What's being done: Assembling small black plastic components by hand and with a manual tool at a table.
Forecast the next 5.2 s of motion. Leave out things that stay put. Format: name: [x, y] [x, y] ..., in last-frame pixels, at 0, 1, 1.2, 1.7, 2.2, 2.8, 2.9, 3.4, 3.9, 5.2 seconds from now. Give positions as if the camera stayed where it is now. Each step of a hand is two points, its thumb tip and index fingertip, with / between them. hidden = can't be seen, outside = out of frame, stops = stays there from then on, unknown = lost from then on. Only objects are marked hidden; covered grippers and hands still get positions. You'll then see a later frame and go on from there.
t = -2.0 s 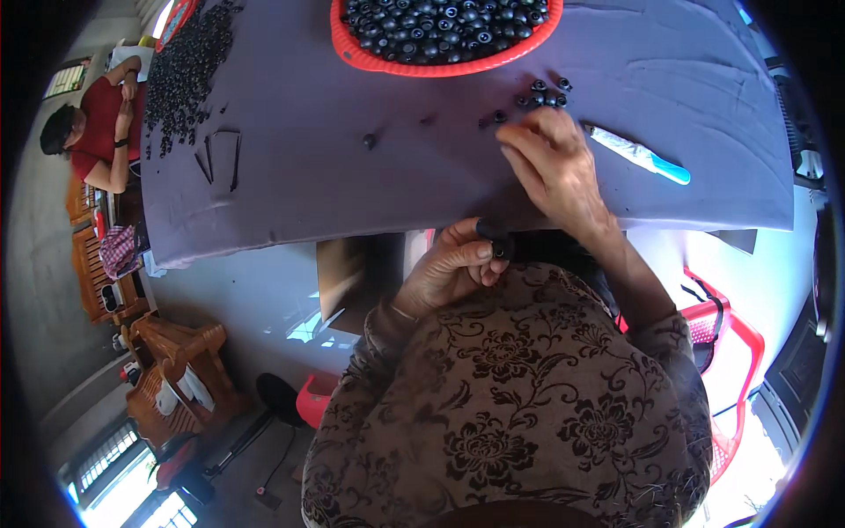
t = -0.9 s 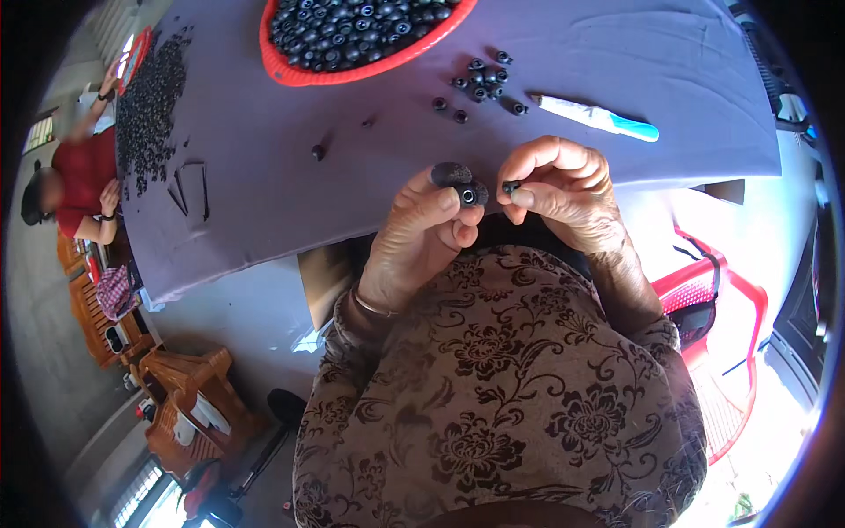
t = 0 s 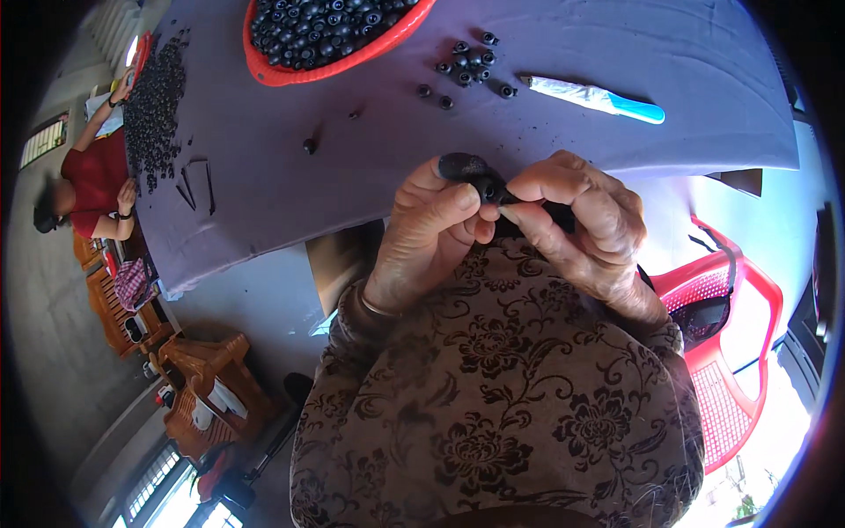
hollow black plastic ball: [488, 190] [473, 218] [478, 259] [482, 275] [486, 262] [477, 112] hidden hidden hidden hidden
small black plastic insert: [506, 198] [482, 219] hidden hidden hidden hidden hidden hidden hidden hidden
hollow black plastic ball: [309, 145] [309, 145] [309, 145] [309, 145] [309, 145] [309, 145] hidden hidden hidden [379, 183]
left hand: [463, 184]/[476, 172] [465, 218]/[458, 154] [470, 257]/[472, 191] [474, 277]/[482, 216] [484, 258]/[498, 206] [379, 166]/[351, 156] [344, 157]/[318, 156] [360, 139]/[348, 137] [345, 144]/[334, 140] [392, 191]/[367, 159]
right hand: [509, 214]/[525, 187] [487, 237]/[478, 199] [484, 275]/[463, 236] [490, 293]/[487, 264] [484, 284]/[487, 261] [485, 115]/[471, 98] [488, 110]/[477, 94] [425, 132]/[399, 112] [373, 125]/[358, 115] [393, 170]/[381, 140]

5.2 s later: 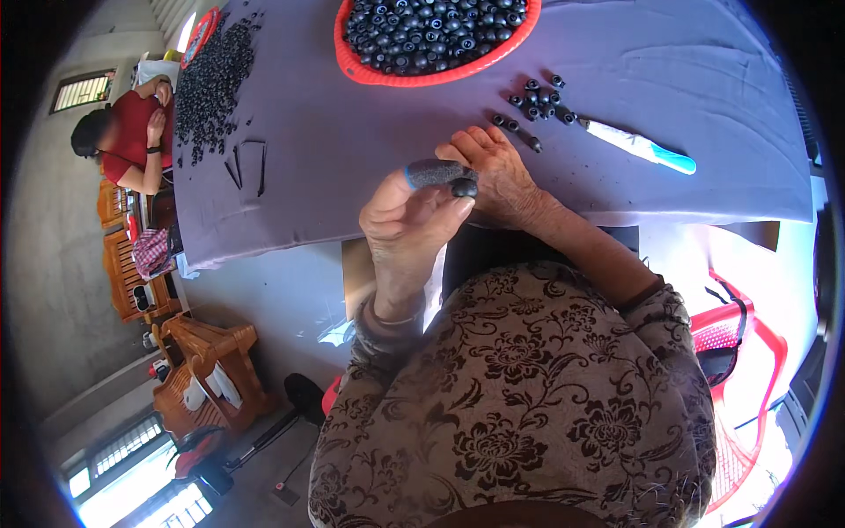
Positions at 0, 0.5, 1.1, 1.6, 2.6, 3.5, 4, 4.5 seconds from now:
hollow black plastic ball: [463, 187] [467, 185] [433, 174] [477, 238] hidden hidden hidden hidden
left hand: [466, 199]/[450, 166] [463, 199]/[457, 163] [425, 184]/[419, 152] [479, 241]/[474, 199] [349, 265]/[351, 260] [396, 236]/[382, 233] [519, 150]/[506, 133] [516, 140]/[508, 131]
right hand: [451, 186]/[446, 156] [454, 194]/[443, 156] [462, 173]/[445, 156] [485, 233]/[487, 235] [658, 124]/[653, 106] [637, 157]/[638, 128] [614, 158]/[617, 133] [619, 150]/[628, 130]

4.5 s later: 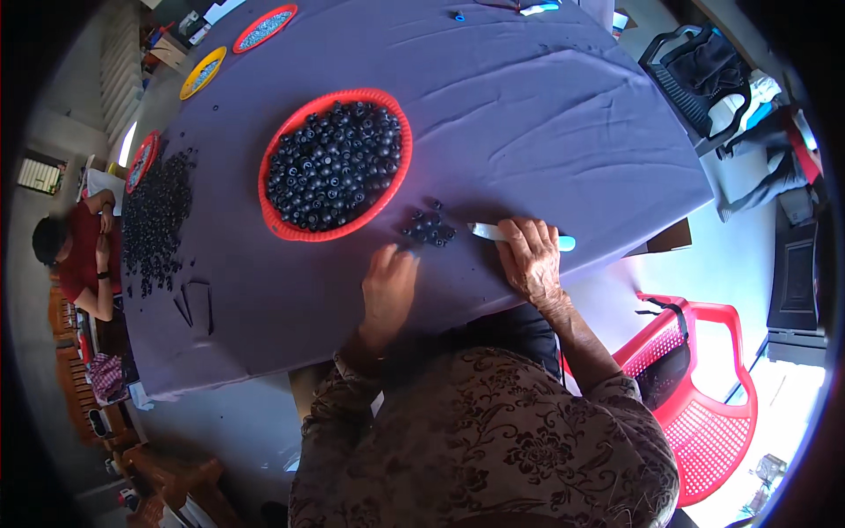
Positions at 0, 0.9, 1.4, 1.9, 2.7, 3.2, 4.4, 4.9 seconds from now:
left hand: [414, 261]/[407, 255] [416, 275]/[411, 265] [411, 271]/[407, 265] [412, 273]/[401, 271] [412, 273]/[403, 267] [410, 274]/[405, 266] [395, 275]/[395, 261] [420, 273]/[414, 262]
right hand: [503, 242]/[505, 223] [498, 243]/[496, 223] [495, 240]/[487, 221] [504, 238]/[509, 204] [423, 98]/[439, 40] [494, 225]/[492, 197] [498, 249]/[491, 225] [505, 222]/[497, 202]

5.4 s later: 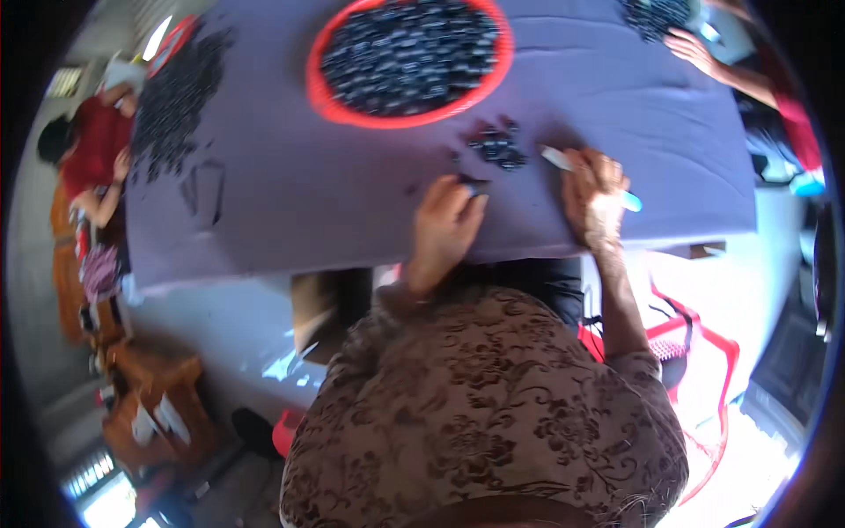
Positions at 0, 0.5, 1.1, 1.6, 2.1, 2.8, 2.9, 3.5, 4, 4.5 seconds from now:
blue-handled knife with wrapped blade: [584, 174] [611, 185] stops
hollow black plastic ball: [475, 191] hidden hidden hidden [510, 216] [514, 267] [514, 271] [488, 216] [493, 225] [509, 171]
left hand: [486, 201]/[476, 196] [485, 200]/[478, 194] [479, 199]/[472, 193] [481, 194]/[473, 181] [507, 207]/[519, 199] [512, 270]/[520, 258] [506, 269]/[515, 259] [479, 218]/[486, 205] [487, 227]/[496, 214] [489, 178]/[497, 167]
right hand: [578, 178]/[578, 154] [544, 134]/[537, 119] [531, 152]/[532, 135] [526, 199]/[528, 180] [513, 225]/[519, 200] [486, 201]/[475, 184] [502, 189]/[495, 170] [569, 179]/[574, 160] [571, 181]/[579, 157] [559, 203]/[564, 179]

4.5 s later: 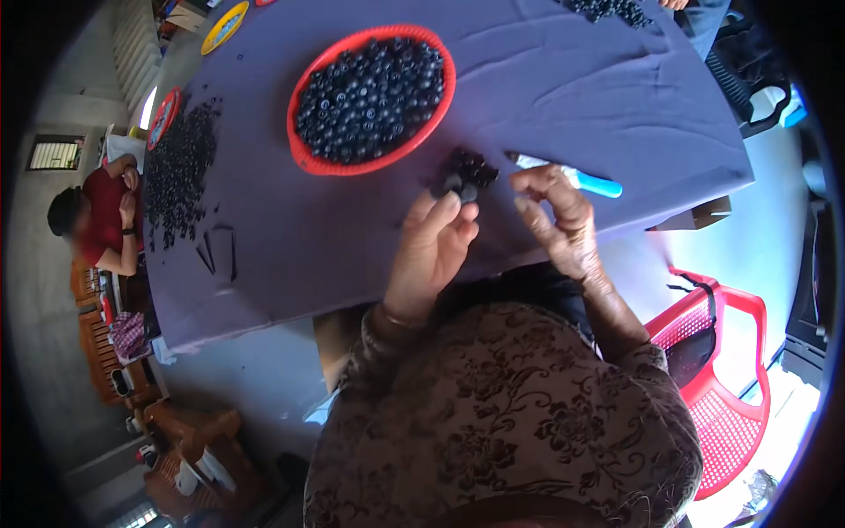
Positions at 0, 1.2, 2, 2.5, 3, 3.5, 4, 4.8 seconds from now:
hollow black plastic ball: [463, 193] [487, 258] [479, 285] [473, 272] [488, 264] [469, 258] [465, 259] [468, 252]
left hand: [447, 204]/[451, 192] [481, 266]/[476, 207] [473, 292]/[479, 287] [474, 273]/[481, 271] [479, 258]/[487, 252] [469, 262]/[471, 251] stops
right hand: [518, 208]/[515, 184] [495, 269]/[483, 240] [489, 293]/[491, 287] [475, 271]/[477, 267] [478, 240]/[479, 248] [552, 158]/[547, 146] [524, 52]/[521, 34] [515, 117]/[506, 107]

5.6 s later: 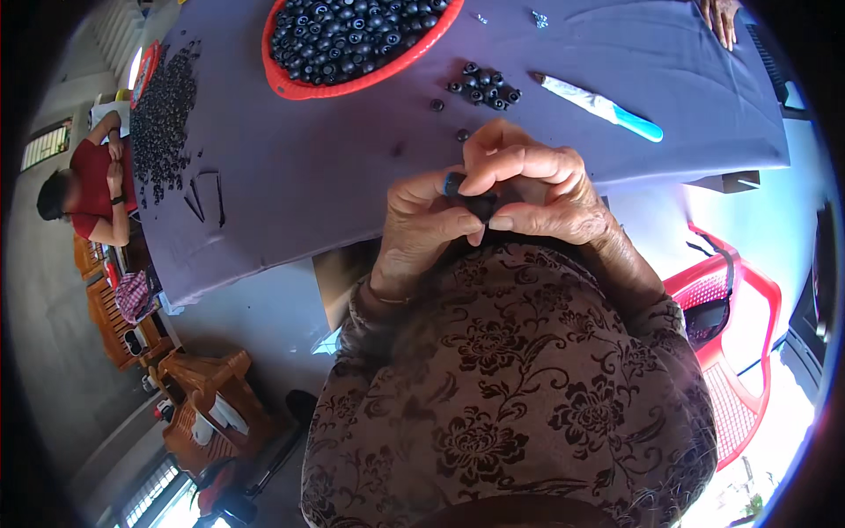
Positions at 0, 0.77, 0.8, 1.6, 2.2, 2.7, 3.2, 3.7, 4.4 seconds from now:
hollow black plastic ball: [482, 211] [525, 219] [518, 215] hidden hidden hidden hidden hidden hidden
hollow black plastic ball: [462, 135] [462, 135] [462, 135] [462, 135] [462, 135] [462, 135] [462, 135] [462, 135] [444, 185]
left hand: [477, 223]/[483, 187] [516, 218]/[517, 209] [514, 216]/[515, 207] [341, 278]/[336, 275] [412, 153]/[391, 154] [430, 150]/[412, 149] [438, 145]/[417, 139] [465, 146]/[445, 141] [428, 188]/[445, 166]
right hand: [498, 234]/[472, 191] [531, 206]/[529, 204] [527, 206]/[525, 208] [609, 90]/[606, 81] [562, 130]/[554, 117] [554, 42]/[549, 31] [482, 22]/[478, 16] [504, 25]/[504, 18] [534, 122]/[533, 114]

